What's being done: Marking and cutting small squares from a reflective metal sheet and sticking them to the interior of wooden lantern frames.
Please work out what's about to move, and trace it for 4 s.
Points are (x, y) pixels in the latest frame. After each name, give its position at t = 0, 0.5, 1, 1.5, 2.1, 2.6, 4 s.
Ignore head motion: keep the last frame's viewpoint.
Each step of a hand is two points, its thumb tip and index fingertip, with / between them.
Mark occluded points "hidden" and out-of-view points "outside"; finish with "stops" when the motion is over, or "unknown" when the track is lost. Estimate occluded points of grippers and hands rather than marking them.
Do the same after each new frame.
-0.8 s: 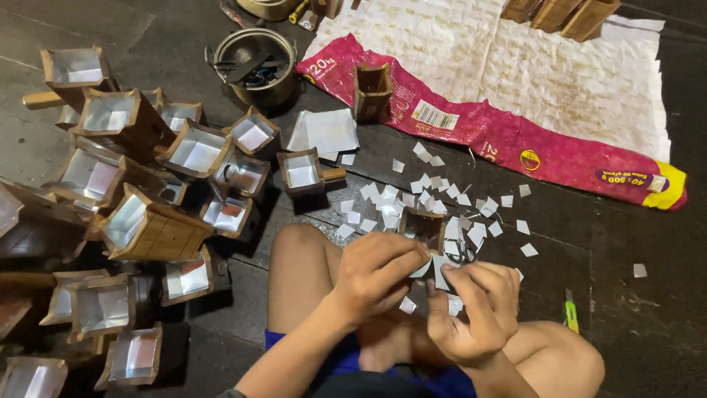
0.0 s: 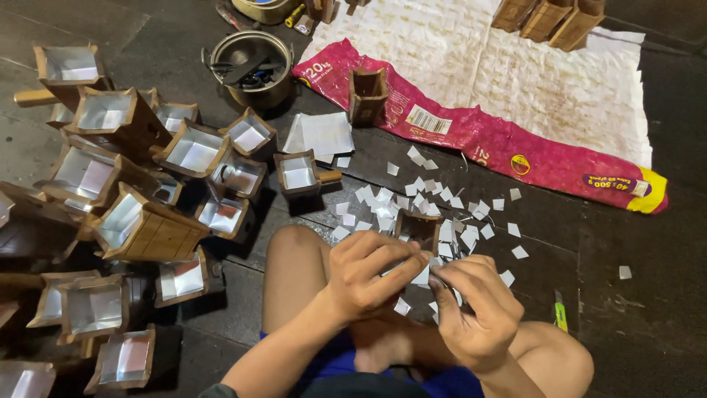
small reflective sheet piece with backing: (432, 264) (428, 272) (429, 273) (440, 261) (442, 257) (441, 260) (459, 267)
left hand: (420, 255)/(427, 256) (426, 249)/(430, 254) (429, 250)/(435, 255) (434, 239)/(443, 241) (424, 267)/(431, 250) (419, 272)/(431, 255) (446, 268)/(451, 253)
right hand: (433, 283)/(435, 273) (436, 286)/(441, 277) (435, 289)/(436, 283) (446, 278)/(451, 272) (459, 282)/(456, 256) (459, 286)/(453, 256) (469, 277)/(470, 256)

